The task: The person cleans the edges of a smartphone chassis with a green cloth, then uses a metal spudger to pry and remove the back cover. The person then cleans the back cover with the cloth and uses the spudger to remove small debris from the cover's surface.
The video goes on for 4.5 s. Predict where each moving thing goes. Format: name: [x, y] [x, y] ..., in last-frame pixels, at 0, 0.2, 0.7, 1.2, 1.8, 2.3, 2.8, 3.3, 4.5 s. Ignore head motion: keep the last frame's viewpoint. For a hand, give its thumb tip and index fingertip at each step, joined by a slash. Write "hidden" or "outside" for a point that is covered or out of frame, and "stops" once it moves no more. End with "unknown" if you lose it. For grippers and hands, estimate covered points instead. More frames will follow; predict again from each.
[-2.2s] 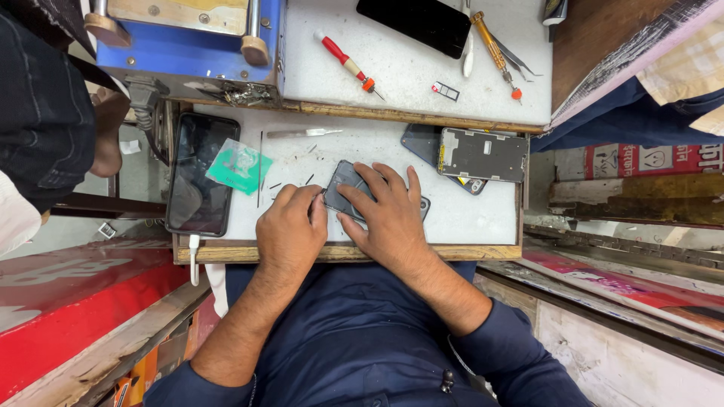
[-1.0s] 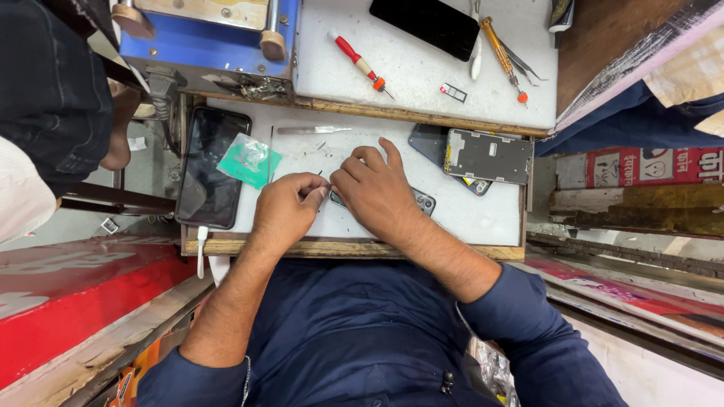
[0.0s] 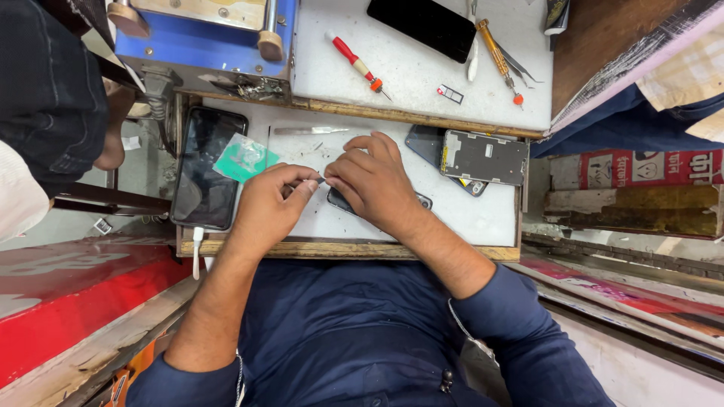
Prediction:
left hand: [315, 183]/[317, 174] [303, 180]/[299, 178] [304, 188]/[301, 180] [302, 195]/[298, 185] [323, 186]/[319, 177] [322, 188]/[322, 179] [320, 181]/[320, 179] stops
right hand: [329, 185]/[331, 173] [323, 180]/[318, 167] [319, 190]/[317, 176] [342, 171]/[339, 157] [356, 208]/[359, 161] [354, 210]/[356, 166] [355, 209]/[356, 169] [351, 209]/[351, 170] [354, 205]/[348, 170]

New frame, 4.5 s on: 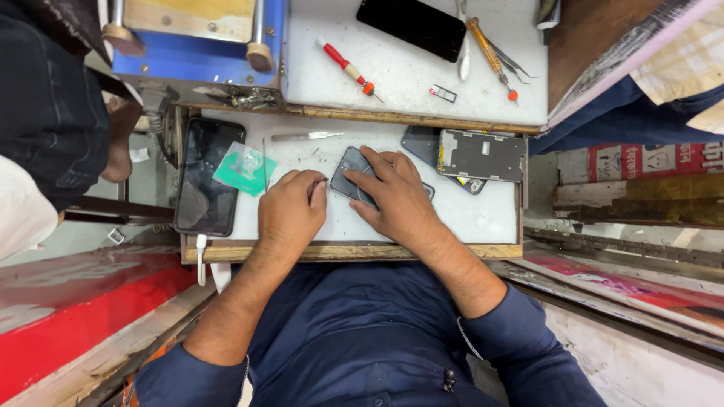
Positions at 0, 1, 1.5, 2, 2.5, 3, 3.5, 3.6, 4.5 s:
thin dark metal spudger: [319, 183] [319, 178] [312, 180] [301, 194] [307, 186] [305, 197] [312, 190] [322, 188] hidden
left hand: [323, 185]/[322, 181] [325, 181]/[322, 179] [313, 182]/[313, 178] [305, 198]/[303, 191] [303, 195]/[309, 174] [310, 197]/[308, 189] [315, 193]/[315, 182] [323, 194]/[323, 182] [329, 194]/[329, 183]
right hand: [354, 207]/[347, 174] [354, 208]/[346, 176] [341, 195]/[340, 175] [341, 184]/[337, 175] [510, 255]/[512, 250] [420, 237]/[415, 241] [377, 214]/[358, 206] [373, 211]/[353, 201] [372, 210]/[353, 200]

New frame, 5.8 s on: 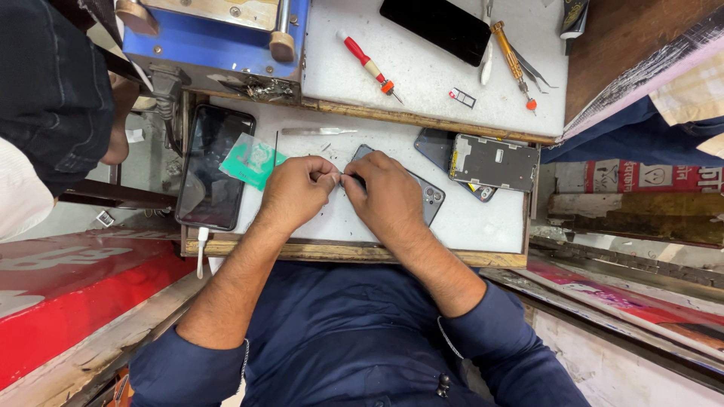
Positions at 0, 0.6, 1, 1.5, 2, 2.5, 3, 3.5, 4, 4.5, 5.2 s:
thin dark metal spudger: [331, 175] [308, 176] [301, 183] [334, 215] [366, 230] [323, 181] [326, 178] [329, 176] [317, 181] hidden hidden
left hand: [337, 177]/[336, 176] [308, 179]/[307, 171] [302, 187]/[302, 182] [336, 217]/[336, 212] [366, 233]/[366, 228] [327, 183]/[326, 178] [337, 183]/[333, 183] [336, 177]/[333, 176] [316, 186]/[319, 180] [321, 195]/[334, 185] [334, 197]/[339, 193]
right hand: [346, 182]/[350, 173] [328, 177]/[322, 168] [371, 165]/[370, 160] [422, 198]/[416, 206] [402, 188]/[378, 153] [358, 212]/[361, 175] [362, 209]/[360, 178] [362, 207]/[360, 178] [367, 212]/[355, 175] [372, 210]/[343, 181] [373, 211]/[347, 172]

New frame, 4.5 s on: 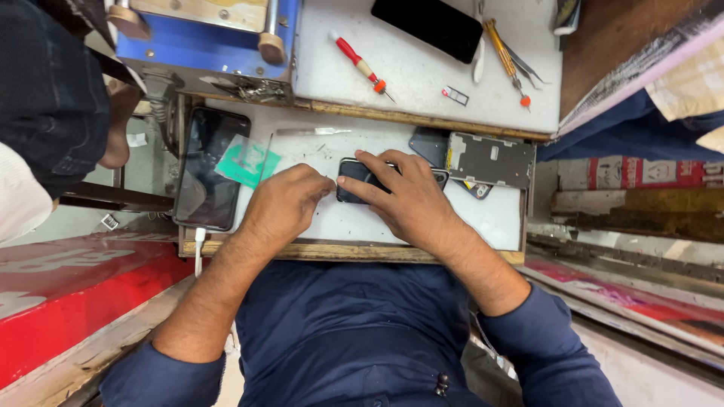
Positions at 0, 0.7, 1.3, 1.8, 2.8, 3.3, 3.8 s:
grey smartphone with transparent back: [391, 183] [393, 184] [393, 183] [392, 185] [402, 165] [393, 176] [390, 176]
left hand: [319, 195]/[331, 186] [332, 198]/[337, 194] [327, 198]/[331, 195] [320, 192]/[335, 190] [302, 210]/[300, 198] [379, 146]/[382, 132] [372, 150]/[382, 130]
right hand: [370, 210]/[339, 181] [371, 211]/[343, 172] [370, 208]/[343, 171] [370, 202]/[340, 173] [417, 170]/[430, 150] [405, 175]/[405, 148] [403, 178]/[406, 149]

